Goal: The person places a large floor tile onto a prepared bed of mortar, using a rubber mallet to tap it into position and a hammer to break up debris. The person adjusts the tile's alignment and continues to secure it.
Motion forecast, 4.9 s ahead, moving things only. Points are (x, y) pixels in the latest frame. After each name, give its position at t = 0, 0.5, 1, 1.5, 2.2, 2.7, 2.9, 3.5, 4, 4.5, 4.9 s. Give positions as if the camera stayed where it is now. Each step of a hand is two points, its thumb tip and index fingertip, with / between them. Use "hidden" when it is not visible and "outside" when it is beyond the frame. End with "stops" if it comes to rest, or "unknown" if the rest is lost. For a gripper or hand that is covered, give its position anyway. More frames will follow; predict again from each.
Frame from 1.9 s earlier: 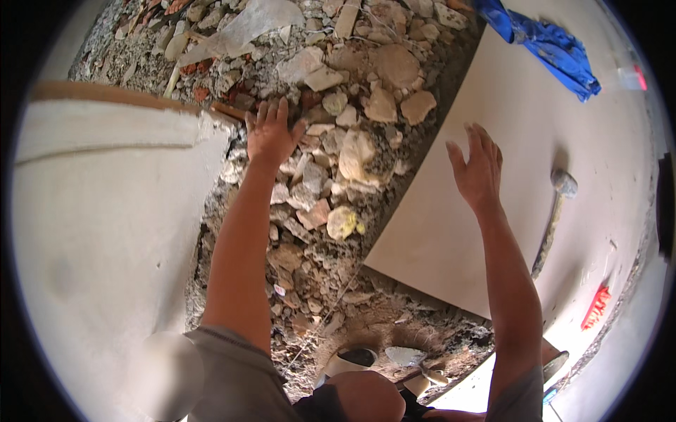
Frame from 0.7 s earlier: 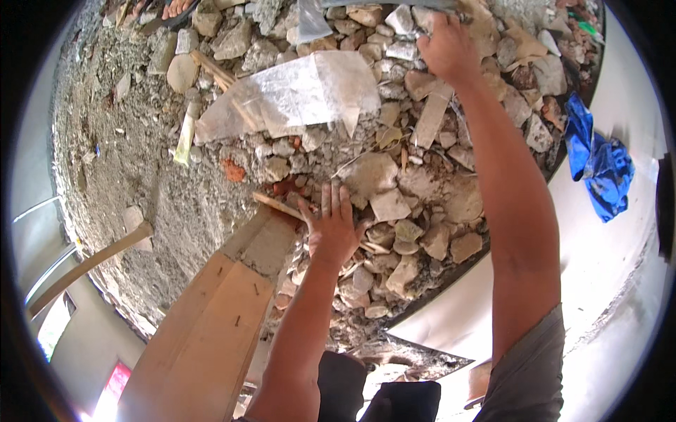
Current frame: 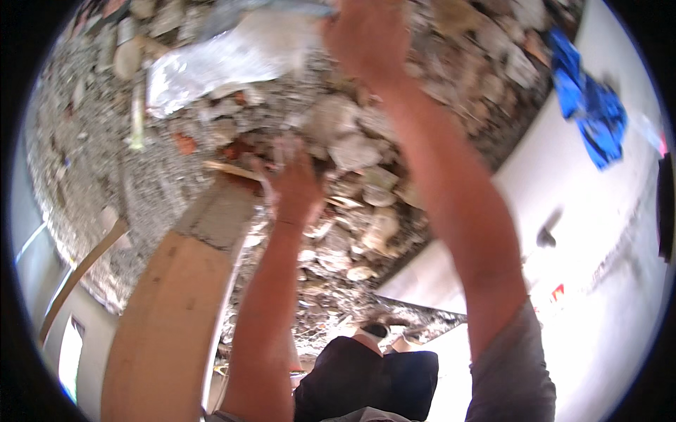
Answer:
metal hatchet: (269, 9) (448, 311) (444, 328) (447, 316) (451, 309) (448, 313) (450, 306) (436, 322) (439, 329) (437, 326) (434, 326)
left hand: (320, 173)/(295, 142) (264, 118)/(248, 93) (458, 283)/(472, 277) (474, 301)/(482, 301) (475, 302)/(483, 302) (475, 301)/(483, 301) (475, 300)/(483, 301) (392, 278)/(396, 267) (280, 223)/(267, 208) (277, 231)/(257, 218) (288, 230)/(277, 216)
right hand: (335, 24)/(343, 18) (433, 323)/(434, 325) (437, 330)/(432, 325) (444, 320)/(441, 314) (450, 315)/(445, 311) (449, 317)/(444, 312) (449, 312)/(444, 310) (424, 322)/(416, 317) (427, 325)/(420, 322) (423, 323)/(416, 318) (422, 324)/(414, 317)

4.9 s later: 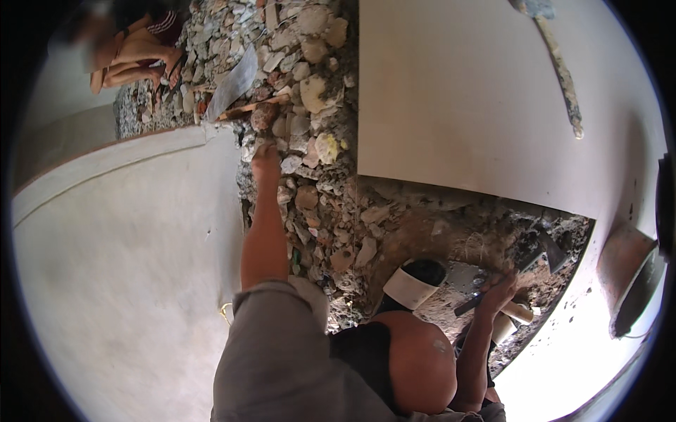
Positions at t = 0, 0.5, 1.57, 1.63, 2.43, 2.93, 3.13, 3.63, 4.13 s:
metal hatchet: (531, 260) (519, 264) (514, 275) (515, 275) (532, 285) (541, 282) (546, 296) (545, 277) (558, 236)
flat rectangular tile shard: hidden hidden (587, 248) (586, 247) (533, 242) (531, 283) (536, 289) stops
small pale tile chip: hidden hidden hidden hidden (512, 265) (531, 278) (561, 255) (578, 219) (581, 218)
left hand: (274, 144)/(272, 143) (270, 136)/(260, 127) (568, 228)/(575, 216) (566, 235)/(574, 220) (509, 252)/(506, 247) (512, 286)/(527, 271) (544, 266)/(561, 252) (566, 217)/(585, 195) (582, 199)/(596, 192)
right hand: (517, 272)/(505, 266) (491, 269)/(496, 270) (499, 286)/(488, 278) (499, 287)/(488, 279) (509, 275)/(505, 281) (523, 279)/(514, 283) (533, 288)/(521, 288) (529, 281)/(522, 278) (545, 241)/(533, 240)

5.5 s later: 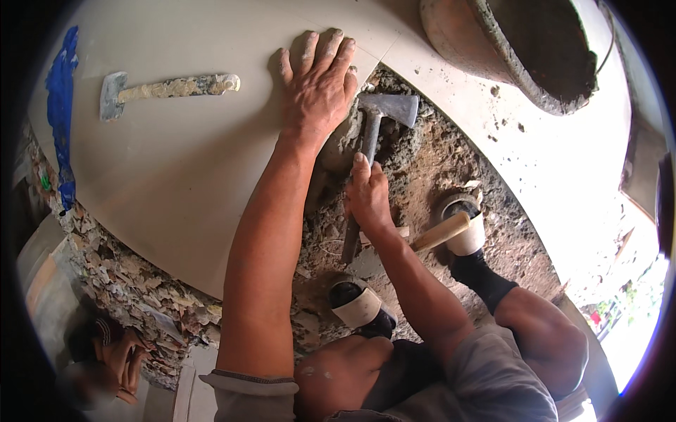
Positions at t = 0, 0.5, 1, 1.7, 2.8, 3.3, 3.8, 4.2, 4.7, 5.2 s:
metal hatchet: (372, 132) (369, 132) (373, 134) (372, 130) (411, 166) (487, 189) (554, 215) (568, 133) (558, 113) (577, 158)
left hand: (350, 72)/(351, 43) (357, 74)/(358, 44) (361, 82)/(365, 54) (355, 73)/(360, 47) (371, 94)/(369, 60) (371, 72)/(362, 48) (227, 265)/(214, 250) (223, 341)/(206, 334) (218, 329)/(194, 314) (228, 295)/(204, 277)
right hand: (360, 156)/(354, 172) (353, 157)/(352, 175) (351, 159)/(349, 176) (351, 160)/(348, 175) (388, 193)/(386, 207) (501, 218)/(510, 209) (542, 224)/(548, 224) (554, 147)/(559, 149) (550, 127)/(554, 127) (436, 233)/(427, 214)

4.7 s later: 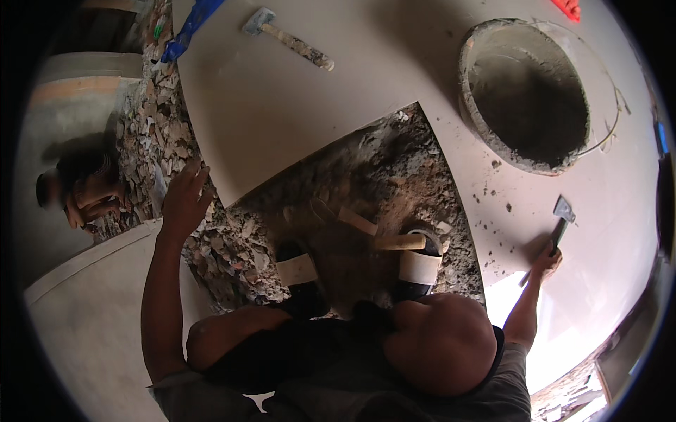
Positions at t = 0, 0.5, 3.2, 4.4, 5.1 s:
metal hatchet: (560, 227) (549, 240) stops
trowel with wooden handle: (375, 244) (380, 249) (422, 164) (440, 138) (417, 204)
left hand: (207, 191)/(203, 169) (233, 178)/(229, 157) (231, 186)/(228, 170) (249, 175)/(246, 160) (395, 119)/(389, 83)
right hand: (550, 242)/(555, 246) (398, 253)/(399, 233) (433, 195)/(435, 205) (464, 174)/(472, 163) (431, 246)/(434, 241)

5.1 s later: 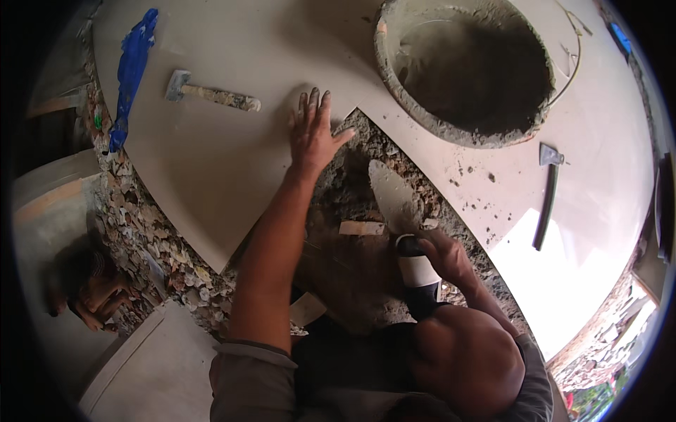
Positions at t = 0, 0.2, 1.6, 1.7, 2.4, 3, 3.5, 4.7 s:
rubber mallet: (205, 93) (205, 93) (205, 93) (205, 93) (205, 93) (199, 90) (291, 102) (360, 144)
trowel with wooden handle: (397, 204) (402, 200) (399, 234) (399, 233) (369, 249) (375, 252) stops
left hand: (342, 129)/(322, 95) (355, 115)/(326, 86) (284, 272)/(283, 250) (284, 276)/(282, 252) (365, 140)/(355, 99) (378, 135)/(364, 102) (339, 113)/(340, 92) (344, 137)/(353, 108)
right hand: (424, 244)/(426, 236) (431, 240)/(432, 236) (402, 269)/(405, 260) (399, 272)/(403, 262) (404, 242)/(402, 233) (231, 114)/(241, 95) (350, 171)/(357, 148) (402, 210)/(408, 195)

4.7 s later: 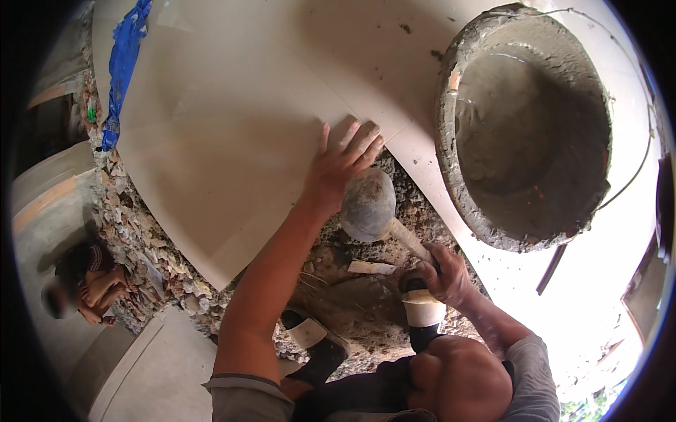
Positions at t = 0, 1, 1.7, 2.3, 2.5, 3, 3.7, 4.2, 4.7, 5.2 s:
rubber mallet: (389, 224) (478, 254) (435, 293) (435, 293) (435, 293) (435, 293) (435, 293) hidden hidden hidden
trowel with wooden handle: (386, 295) (386, 295) (386, 295) (372, 286) (357, 303) (379, 300) stops
left hand: (362, 171)/(375, 140) (242, 242)/(223, 240) (160, 304)/(153, 298) (211, 306)/(205, 301) (212, 303)/(210, 300) (250, 274)/(232, 262) (178, 230)/(169, 231) (175, 236)/(167, 236) (177, 236)/(168, 237) (179, 232)/(169, 234)
right hand: (418, 268)/(425, 248) (501, 249)/(511, 242) (468, 258)/(475, 244) (426, 298)/(440, 290) (392, 290)/(403, 279) (407, 298)/(413, 279) (315, 80)/(331, 36) (216, 8)/outside (170, 55)/(177, 21) (154, 95)/(151, 65)

